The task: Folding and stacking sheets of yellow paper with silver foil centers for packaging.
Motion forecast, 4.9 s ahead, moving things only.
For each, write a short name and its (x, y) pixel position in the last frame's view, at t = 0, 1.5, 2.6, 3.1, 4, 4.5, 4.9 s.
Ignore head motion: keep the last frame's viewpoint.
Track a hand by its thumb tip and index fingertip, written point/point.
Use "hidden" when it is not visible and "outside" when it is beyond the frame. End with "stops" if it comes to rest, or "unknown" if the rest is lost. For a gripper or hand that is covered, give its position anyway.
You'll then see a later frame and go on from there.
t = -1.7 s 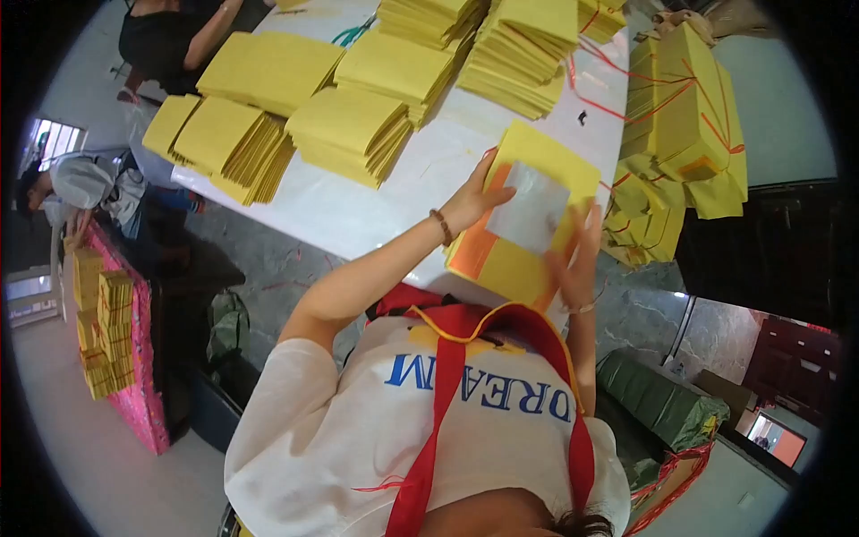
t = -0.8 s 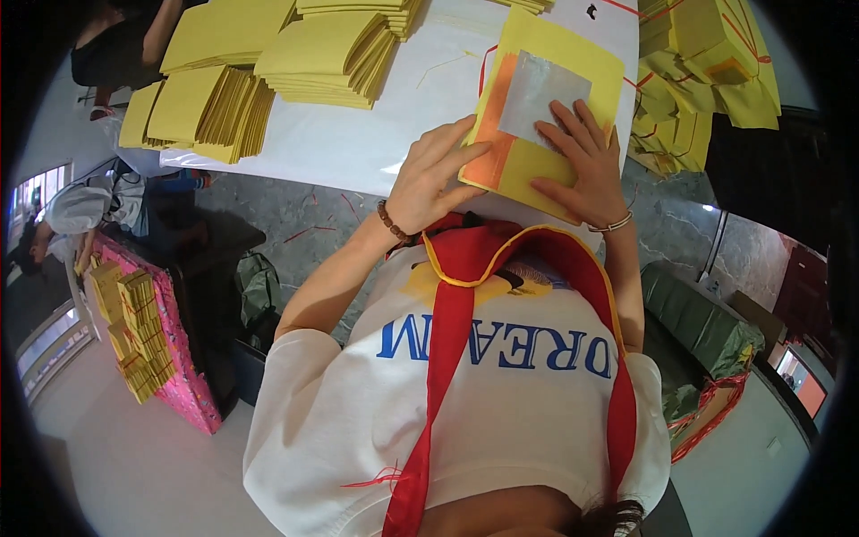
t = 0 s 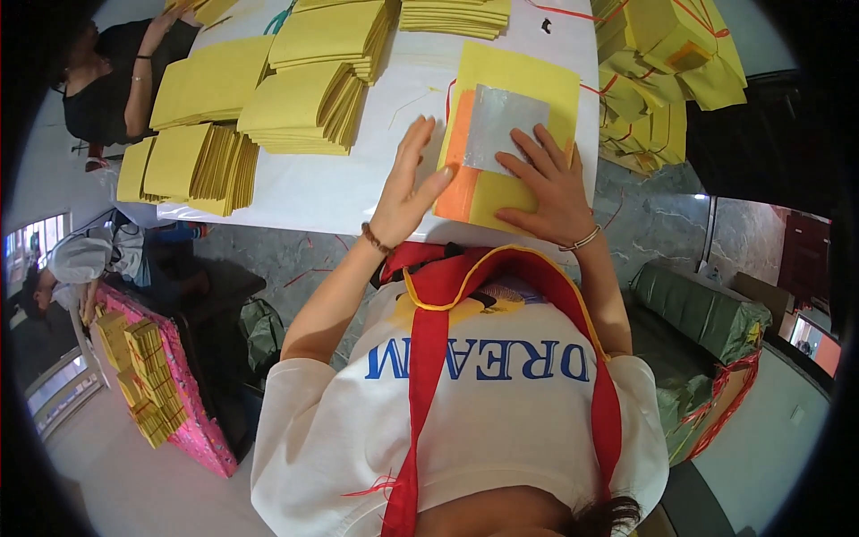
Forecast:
stack of yellow foil-centered paper: (507, 138) (511, 146) (506, 215) stops
left hand: (449, 174)/(430, 126) (470, 230)/(495, 190) (475, 180)/(471, 178) (471, 170)/(466, 175) (468, 215)/(490, 189) (463, 182)/(461, 182) (465, 181)/(464, 184)
right hand: (504, 211)/(503, 157) (551, 196)/(540, 182) (576, 192)/(541, 182) (572, 192)/(549, 157) (545, 186)/(543, 170) (542, 193)/(544, 173) (542, 195)/(539, 178)

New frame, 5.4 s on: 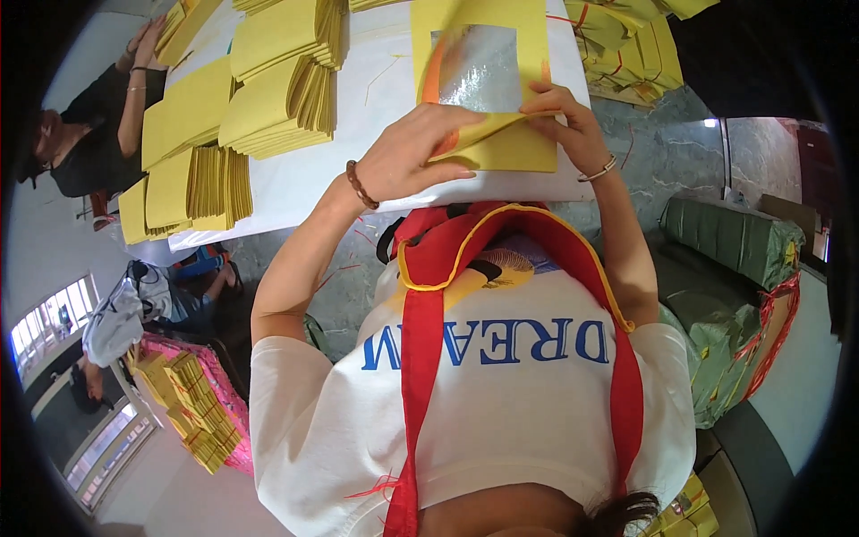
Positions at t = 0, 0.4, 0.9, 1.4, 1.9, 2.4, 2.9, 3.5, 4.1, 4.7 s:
bunch of yellow foil sheets: (482, 81) (484, 81) (480, 78) (479, 67) (487, 61) (480, 70) (484, 78) (493, 36) (480, 39) (479, 42)
left hand: (461, 146)/(475, 126) (443, 154)/(481, 147) (447, 180)/(474, 139) (444, 140)/(453, 123) (462, 122)/(460, 103) (439, 121)/(443, 102) (427, 113)/(450, 102) (438, 39)/(435, 53) stops
right hand: (534, 124)/(525, 111) (533, 117)/(525, 94) (529, 113)/(524, 92) (546, 101)/(533, 77) (550, 107)/(543, 93) (541, 122)/(528, 107) (539, 120)/(525, 101) (534, 62)/(528, 45) (524, 69)/(528, 43) (524, 59)/(524, 40)

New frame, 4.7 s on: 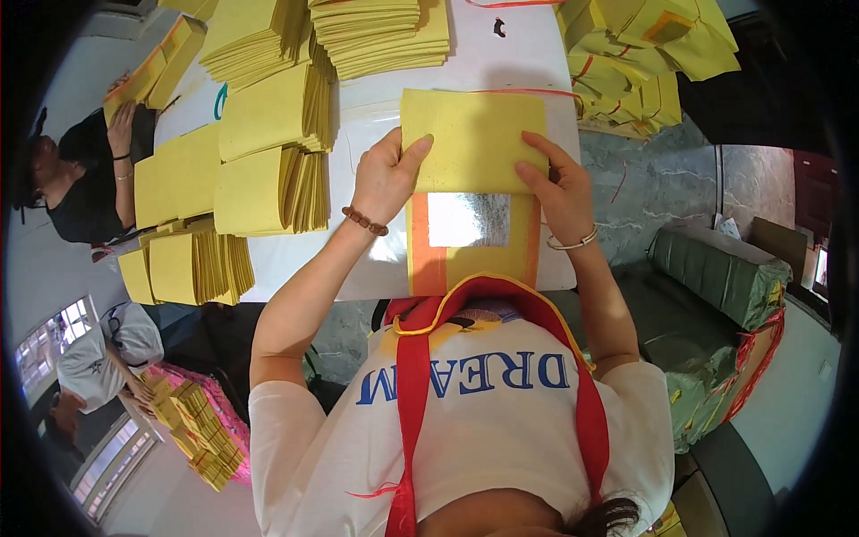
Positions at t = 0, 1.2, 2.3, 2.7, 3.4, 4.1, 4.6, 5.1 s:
bunch of yellow foil sheets: (474, 141) (478, 142) (461, 130) (469, 133) (363, 125) (245, 120) (271, 145) (234, 133)
left hand: (427, 139)/(424, 145) (507, 182)/(507, 129) (507, 181)/(491, 153) (504, 161)/(500, 151) (350, 154)/(356, 112) (237, 154)/(235, 117) (241, 162)/(254, 142) (224, 140)/(222, 129)
right hand: (519, 167)/(522, 138) (504, 209)/(516, 161) (503, 196)/(518, 143) (502, 207)/(526, 169) (504, 223)/(487, 213) stops

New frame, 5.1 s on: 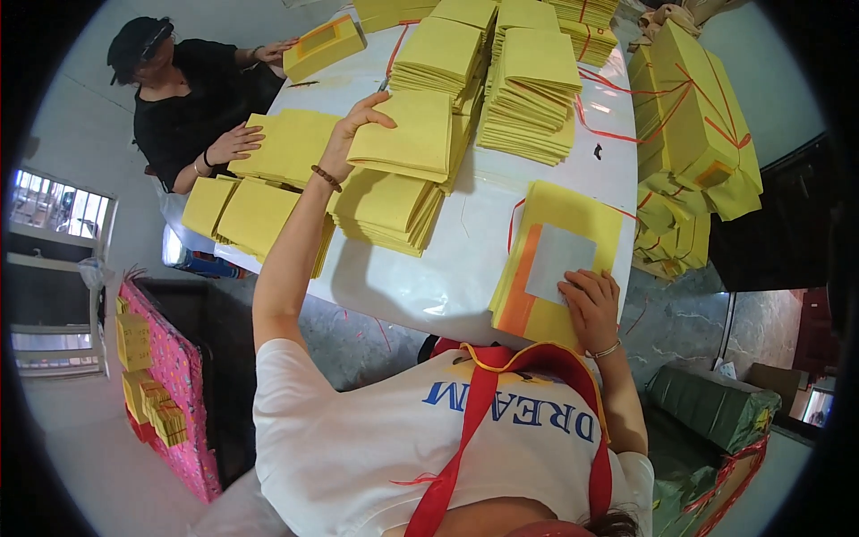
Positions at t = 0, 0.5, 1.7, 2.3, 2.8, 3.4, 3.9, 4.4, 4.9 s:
bunch of yellow foil sheets: (404, 134) (407, 155) (409, 151) (405, 156) (400, 154) stops
left hand: (389, 134)/(393, 126) (386, 157)/(397, 154) (437, 176)/(429, 142) (434, 180)/(428, 142) (442, 152)/(436, 127) (526, 303)/(552, 281) (511, 331)/(542, 301) (515, 340)/(542, 302) (523, 321)/(536, 302)

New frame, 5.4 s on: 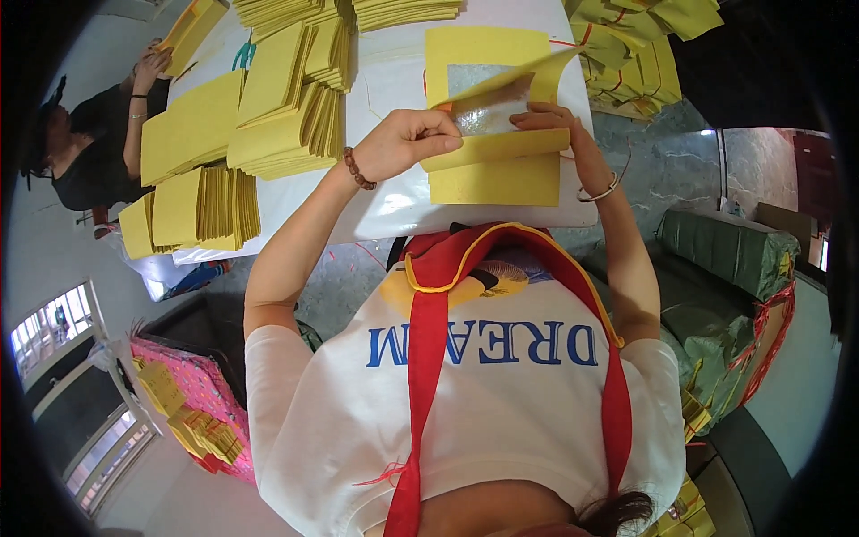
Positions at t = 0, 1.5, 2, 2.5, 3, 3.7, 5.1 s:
left hand: (455, 144)/(453, 152) (464, 168)/(502, 158) (457, 213)/(496, 170) (454, 135)/(464, 121) (451, 197)/(474, 181) (461, 208)/(480, 174) (441, 130)/(461, 122)
right hand: (567, 118)/(520, 124) (532, 151)/(519, 130) (532, 153)/(521, 135) (544, 145)/(528, 126) (518, 146)/(507, 123) (532, 150)/(517, 132) (534, 147)/(525, 126)

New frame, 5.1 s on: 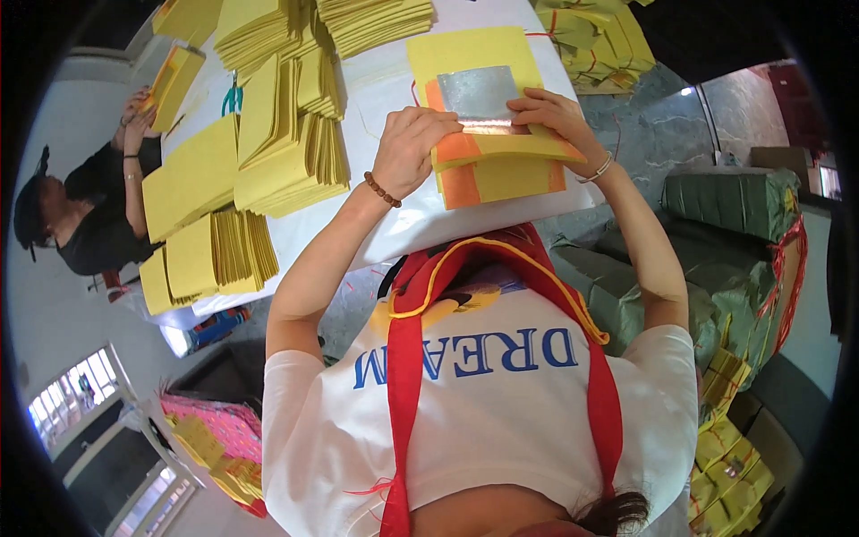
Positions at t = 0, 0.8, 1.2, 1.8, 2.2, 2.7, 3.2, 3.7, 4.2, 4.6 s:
bunch of yellow foil sheets: (483, 105) (490, 126) (494, 125) (491, 129) (496, 154) (487, 113) (482, 116) (483, 114) (491, 113) (482, 118)
left hand: (442, 139)/(459, 128) (443, 159)/(457, 143) (433, 156)/(435, 150) (428, 146)/(428, 147) (453, 183)/(457, 161) (440, 147)/(437, 136) (440, 147)/(401, 102) (435, 133)/(403, 90) (516, 139)/(514, 93) (505, 144)/(507, 98)
right hand: (532, 139)/(520, 121) (546, 147)/(532, 130) (531, 149)/(524, 142) (604, 123)/(604, 88) (541, 179)/(527, 150) (532, 129)/(531, 99) (532, 131)/(523, 107) (530, 125)/(523, 103) (535, 126)/(530, 103) (509, 196)/(509, 139)

